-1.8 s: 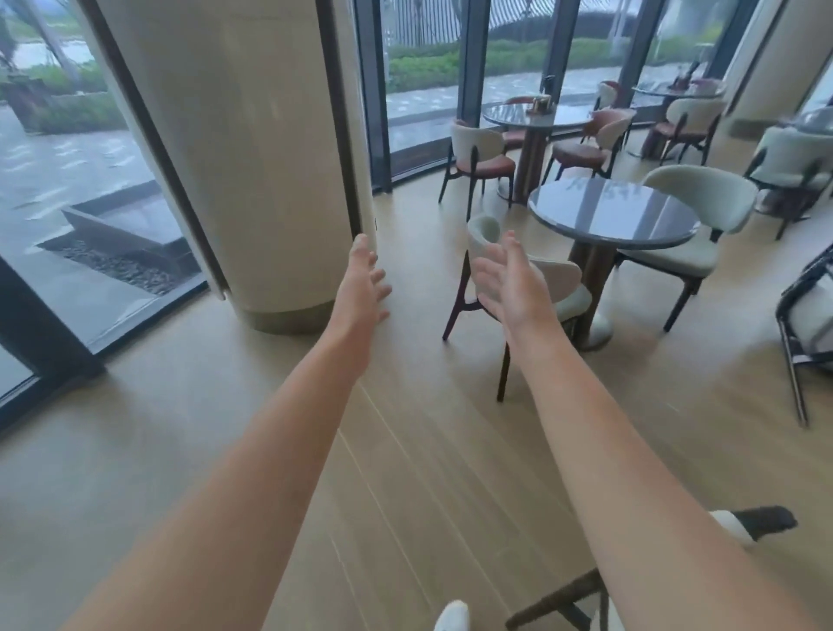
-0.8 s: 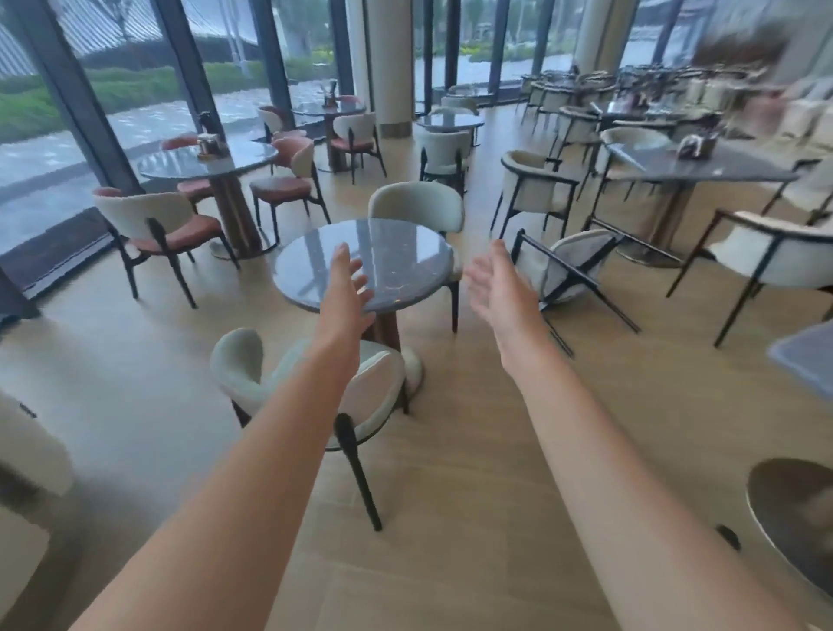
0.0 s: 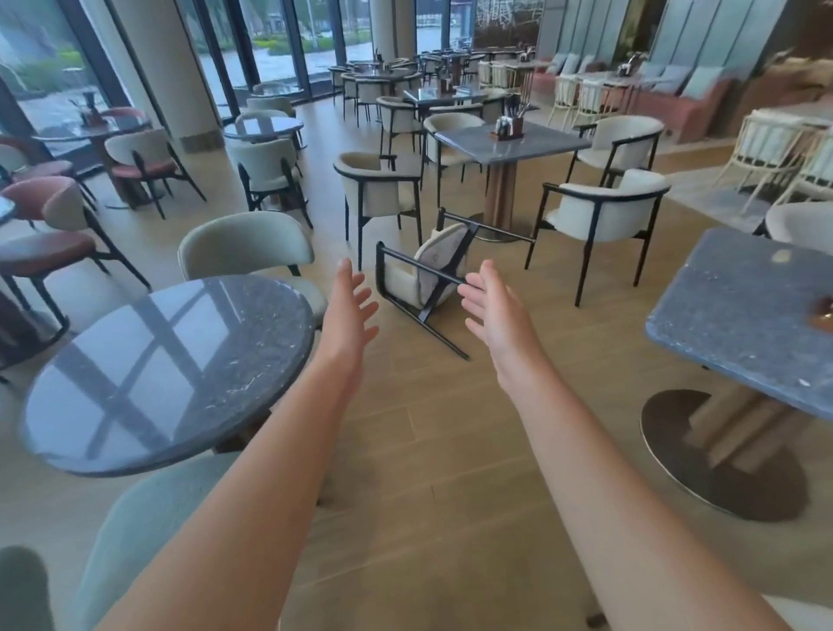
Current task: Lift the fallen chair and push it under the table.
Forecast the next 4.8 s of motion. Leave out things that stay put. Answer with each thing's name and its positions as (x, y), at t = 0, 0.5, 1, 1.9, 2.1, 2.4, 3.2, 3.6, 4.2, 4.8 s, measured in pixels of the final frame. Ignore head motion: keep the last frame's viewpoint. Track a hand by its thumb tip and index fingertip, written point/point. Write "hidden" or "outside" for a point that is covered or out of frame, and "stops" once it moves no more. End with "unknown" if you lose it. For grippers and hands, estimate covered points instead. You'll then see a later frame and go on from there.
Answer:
left hand: (345, 262)/(364, 275) (423, 196)/(441, 216) (463, 185)/(477, 203) (410, 159)/(418, 174) (401, 145)/(408, 159) (390, 128)/(396, 140) (310, 116)/(315, 127) (300, 109)/(306, 119) (324, 86)/(330, 96) (383, 90)/(391, 100)
right hand: (484, 263)/(466, 276) (519, 205)/(514, 219) (544, 193)/(539, 207) (466, 154)/(463, 166) (449, 142)/(446, 155) (434, 130)/(432, 142) (344, 110)/(342, 122) (332, 104)/(332, 115) (351, 86)/(350, 95) (397, 92)/(400, 101)

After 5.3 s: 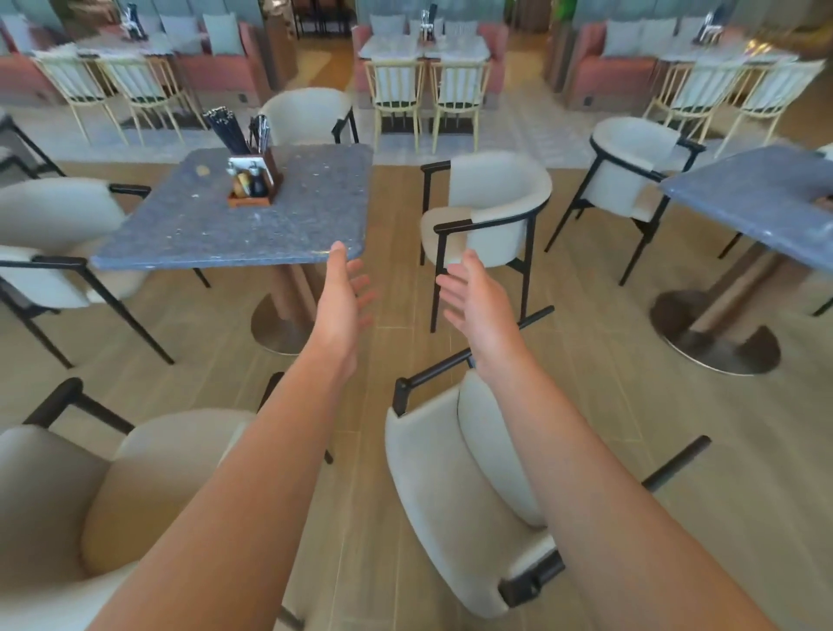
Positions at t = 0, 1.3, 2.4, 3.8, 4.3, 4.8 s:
cream armchair with black frame: (479, 466) (479, 466) (479, 466) (451, 505) stops
left hand: (339, 244)/(363, 258) (428, 339)/(447, 362) (417, 513)/(414, 525) (427, 509)/(423, 518) stops
right hand: (466, 254)/(450, 266) (516, 391)/(502, 396) (426, 551)/(418, 558) (437, 534)/(433, 536) (438, 536)/(433, 537) (442, 540)/(439, 542)

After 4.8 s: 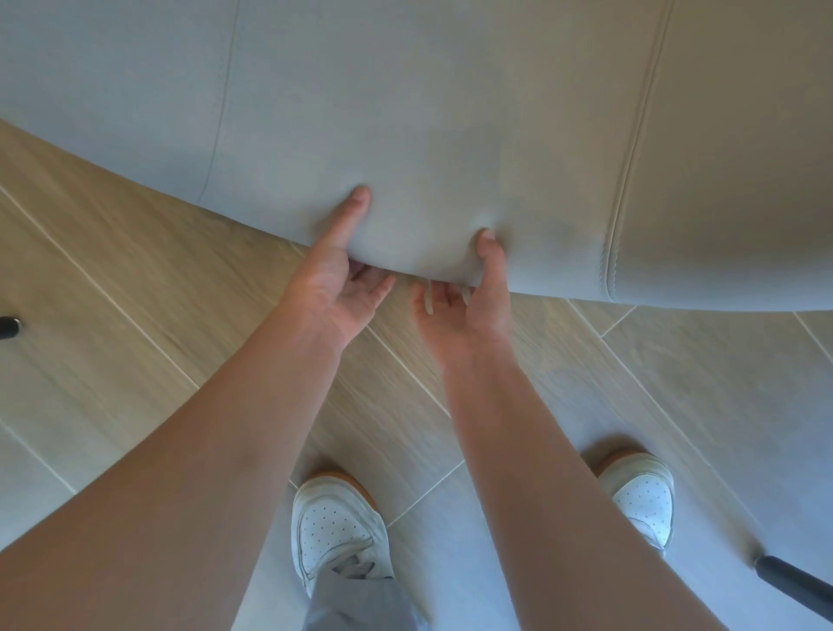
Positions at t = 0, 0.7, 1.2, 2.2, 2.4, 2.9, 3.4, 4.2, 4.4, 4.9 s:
cream armchair with black frame: (436, 111) (470, 120) outside hidden hidden hidden hidden hidden hidden hidden
left hand: (379, 195)/(380, 217) (415, 212)/(400, 222) (435, 13)/(405, 115) unknown
right hand: (469, 229)/(453, 239) (524, 238)/(497, 252) (714, 60)/(625, 158) unknown

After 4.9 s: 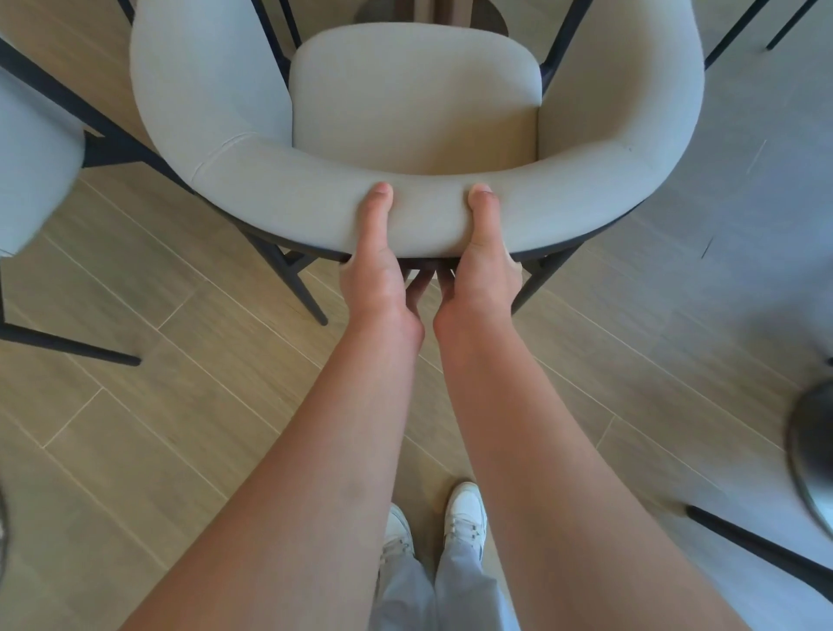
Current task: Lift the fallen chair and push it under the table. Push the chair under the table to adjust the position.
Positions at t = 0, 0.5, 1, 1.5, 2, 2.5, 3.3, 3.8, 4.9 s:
cream armchair with black frame: (416, 134) (425, 80) (426, 55) (425, 50) (407, 30) stops
left hand: (399, 190)/(401, 217) (401, 118)/(400, 160) (401, 94)/(398, 138) (400, 86)/(401, 136) (355, 9)/(387, 85) unknown
right hand: (460, 189)/(460, 214) (463, 118)/(460, 155) (461, 93)/(459, 136) (462, 83)/(460, 126) (524, 9)/(468, 102) unknown

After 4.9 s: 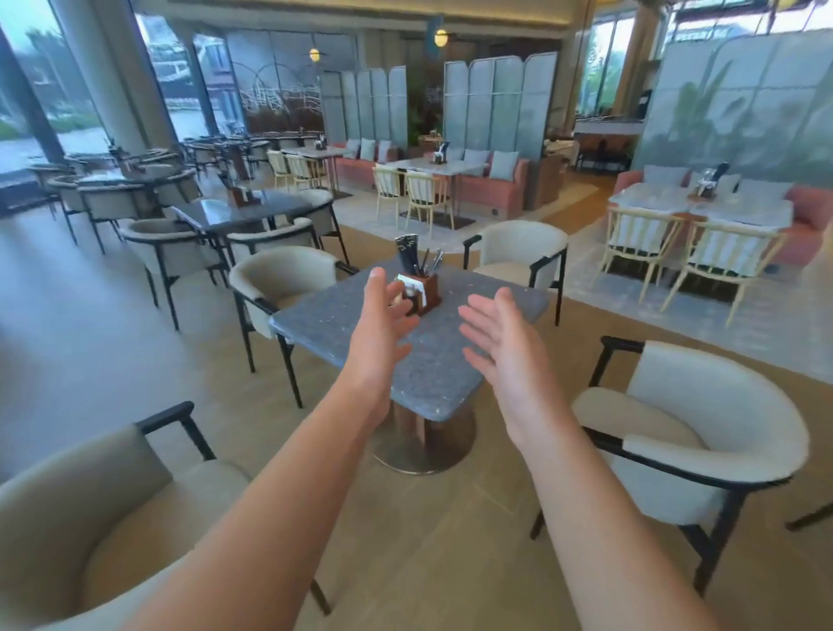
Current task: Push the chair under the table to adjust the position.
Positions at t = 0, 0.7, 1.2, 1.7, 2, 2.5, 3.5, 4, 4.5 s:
left hand: (378, 269)/(406, 279) (107, 262)/(168, 268) (357, 235)/(394, 247) (793, 256)/outside outside unknown
right hand: (498, 290)/(467, 295) (243, 268)/(241, 277) (497, 258)/(480, 266) outside unknown

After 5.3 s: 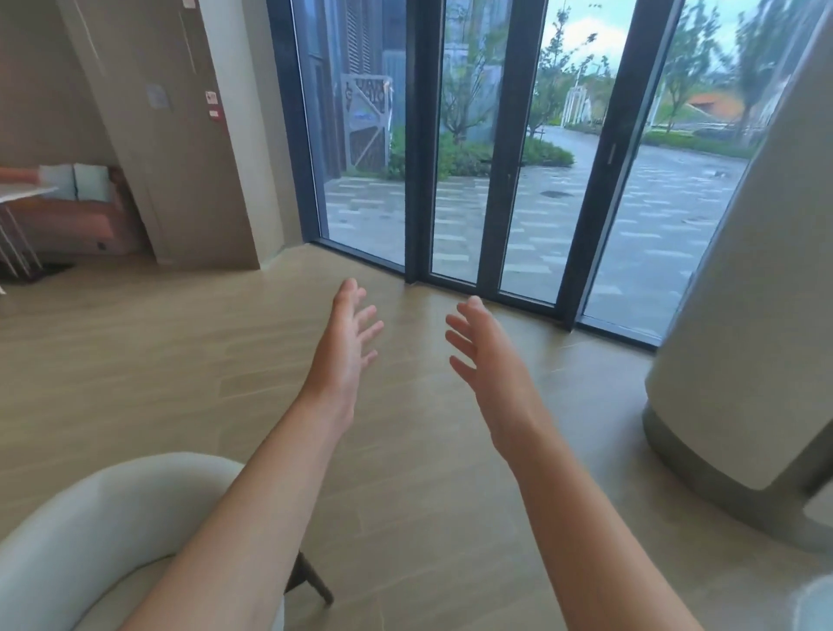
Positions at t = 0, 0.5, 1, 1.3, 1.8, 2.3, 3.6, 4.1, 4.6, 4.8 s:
left hand: (347, 281)/(365, 284) (363, 222)/(370, 231) (234, 191)/(236, 201) (169, 189)/(169, 199) outside outside outside outside unknown
right hand: (467, 300)/(448, 305) (437, 228)/(426, 238) (298, 189)/(288, 199) (229, 180)/(218, 192) (16, 190)/outside outside outside outside outside outside

